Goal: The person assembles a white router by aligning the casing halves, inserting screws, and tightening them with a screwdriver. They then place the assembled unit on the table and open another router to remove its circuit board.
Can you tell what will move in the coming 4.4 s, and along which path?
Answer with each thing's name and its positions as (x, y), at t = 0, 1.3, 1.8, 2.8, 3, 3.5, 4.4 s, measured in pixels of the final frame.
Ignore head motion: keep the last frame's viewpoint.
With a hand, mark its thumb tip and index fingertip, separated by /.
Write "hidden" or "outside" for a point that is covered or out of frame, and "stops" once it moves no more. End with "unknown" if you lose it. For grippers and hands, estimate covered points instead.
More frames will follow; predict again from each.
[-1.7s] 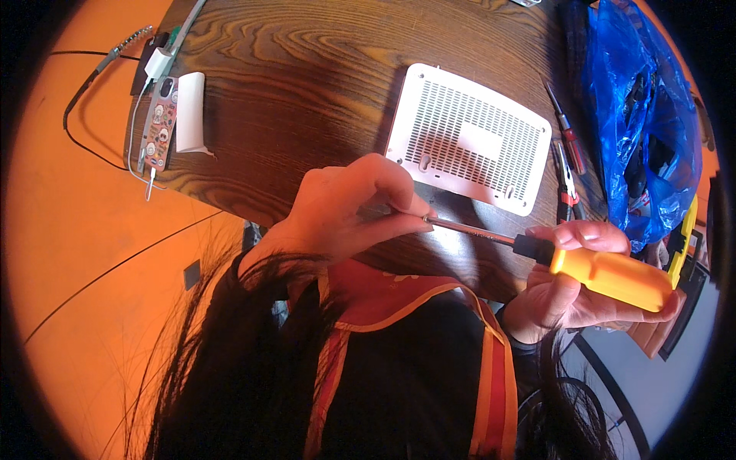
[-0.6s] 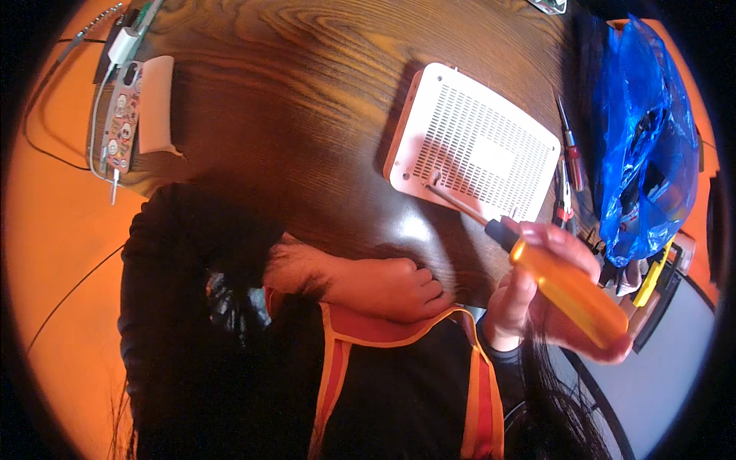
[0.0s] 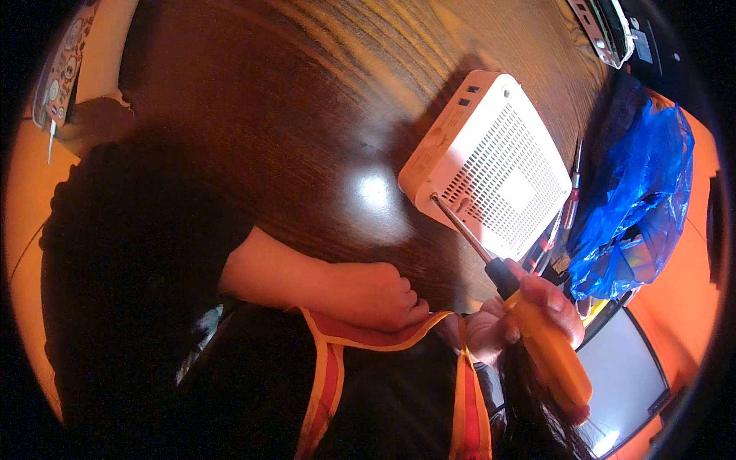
yellow-handled screwdriver: (513, 299) (535, 264) (534, 266) (520, 278) (538, 259) (514, 283) (514, 288)
left hand: (398, 316)/(407, 304) (394, 318)/(422, 303) (397, 318)/(423, 302) (394, 319)/(421, 303) (395, 319)/(422, 303) (399, 319)/(400, 307) (422, 281)/(462, 257)
right hand: (505, 346)/(588, 320) (574, 364)/(649, 356) (563, 340)/(652, 352) (540, 315)/(647, 324) (543, 321)/(638, 312) (535, 352)/(606, 307) (494, 320)/(561, 281)

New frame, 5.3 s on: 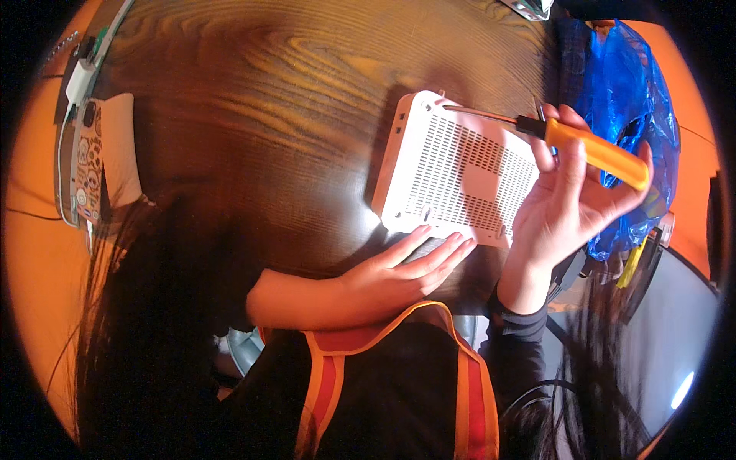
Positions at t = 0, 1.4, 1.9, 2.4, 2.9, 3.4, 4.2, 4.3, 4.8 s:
yellow-handled screwdriver: (552, 132) (585, 204) (591, 182) (583, 227) (553, 256) (540, 264) (509, 185) (512, 184) (514, 291)
left hand: (429, 283)/(453, 249) (399, 290)/(438, 253) (391, 284)/(436, 251) (395, 283)/(441, 248) (395, 281)/(439, 250) (391, 277)/(436, 245) (369, 167)/(358, 123) (383, 169)/(369, 123) (365, 136)/(348, 94)
right hand: (577, 146)/(636, 142) (597, 211)/(642, 228) (589, 193)/(642, 186) (591, 231)/(636, 249) (573, 267)/(616, 273) (545, 266)/(604, 294) (502, 206)/(507, 208) (501, 196)/(507, 200) (561, 220)/(574, 205)

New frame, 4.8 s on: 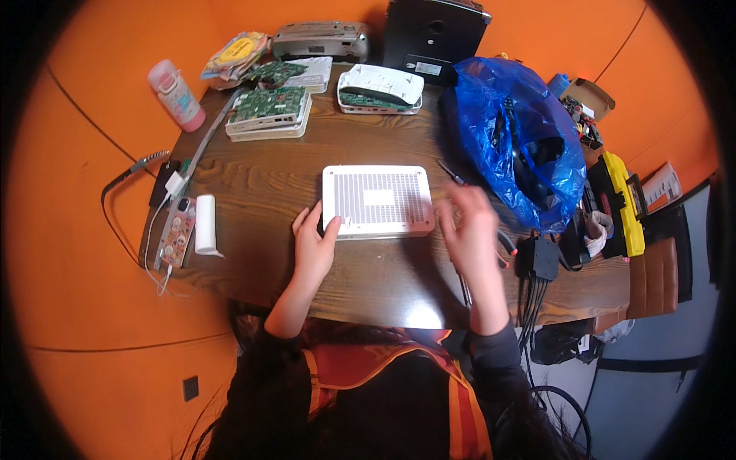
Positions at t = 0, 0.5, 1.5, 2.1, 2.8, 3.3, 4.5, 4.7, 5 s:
white router: (377, 201) (377, 201) (377, 201) (377, 201) (377, 201) (377, 201) (393, 165) (401, 143) (416, 154)
left hand: (337, 219)/(325, 201) (346, 373)/(362, 361) outside outside outside (354, 397)/(370, 408) (340, 169)/(334, 142) (319, 140)/(340, 126) (363, 169)/(362, 155)

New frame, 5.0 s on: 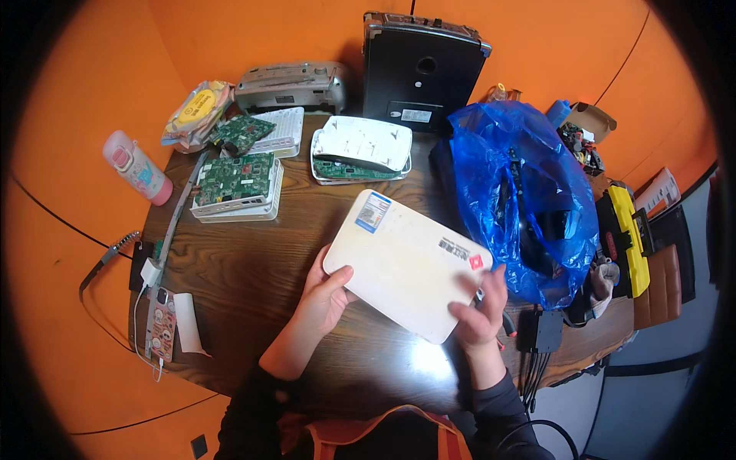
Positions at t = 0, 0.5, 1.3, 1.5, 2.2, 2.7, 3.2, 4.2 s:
white router: (407, 264) (409, 247) (363, 282) (353, 277) (382, 281) (395, 262) (406, 282) (402, 283)
left hand: (346, 265)/(345, 238) (351, 280)/(337, 239) (329, 297)/(335, 247) (326, 290)/(331, 246) (319, 307)/(338, 249) (340, 298)/(318, 233) (352, 291)/(329, 240) (343, 286)/(329, 251)
right hand: (454, 295)/(457, 294) (458, 297)/(464, 269) (430, 311)/(437, 281) (462, 313)/(440, 259) (445, 342)/(449, 258) (455, 306)/(467, 256) (459, 286)/(475, 251) (454, 290)/(475, 255)

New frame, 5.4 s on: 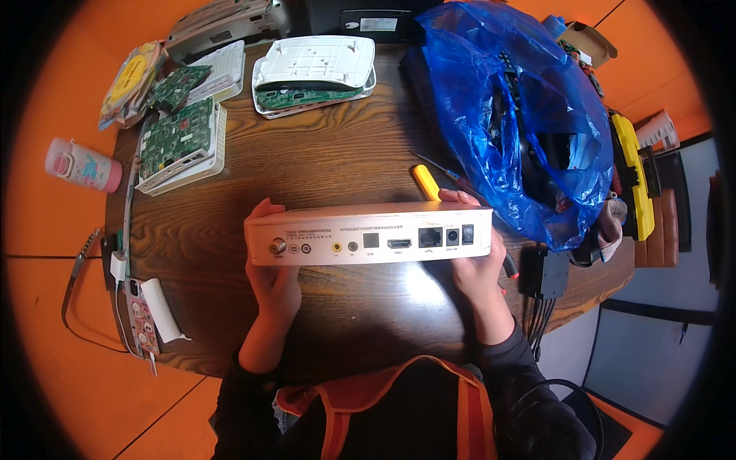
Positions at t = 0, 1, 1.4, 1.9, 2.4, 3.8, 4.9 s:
white router: (368, 233) (372, 236) (372, 236) (372, 238) (370, 237) (357, 218) (383, 245)
left hand: (293, 247)/(284, 211) (293, 255)/(275, 204) (292, 246)/(261, 200) (294, 253)/(263, 203) (290, 251)/(271, 204) (273, 231)/(275, 200) (300, 244)/(289, 200)

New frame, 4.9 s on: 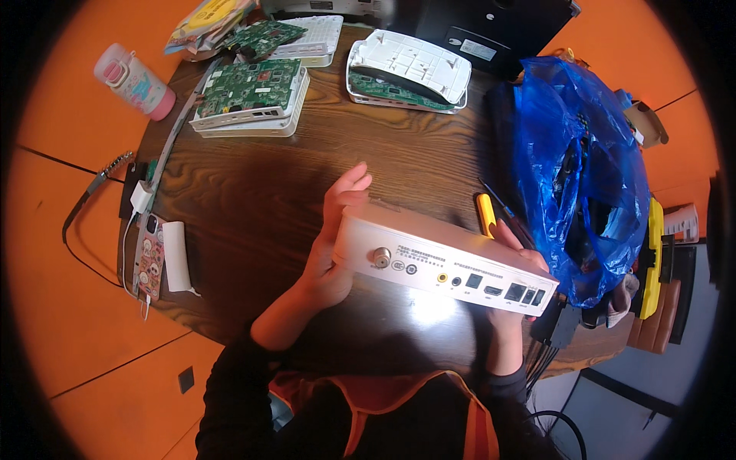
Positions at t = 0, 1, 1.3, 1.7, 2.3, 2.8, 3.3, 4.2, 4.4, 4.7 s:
white router: (444, 258) (445, 232) (437, 207) (465, 204) (458, 229) (435, 213) (458, 209) (428, 215) (428, 220) (429, 224)
left hand: (370, 234)/(368, 188) (357, 228)/(369, 175) (364, 242)/(350, 163) (371, 233)/(369, 181) (329, 219)/(360, 190) (350, 249)/(334, 198) (370, 254)/(344, 203) (332, 253)/(289, 206) (330, 256)/(286, 208) (335, 267)/(287, 214)
right hand: (487, 258)/(501, 254) (494, 266)/(518, 256) (505, 269)/(528, 222) (511, 270)/(543, 237) (518, 272)/(536, 253) (532, 288)/(516, 277) (522, 273)/(537, 263) (502, 309)/(515, 284) (502, 308)/(515, 279) (508, 301)/(509, 276)

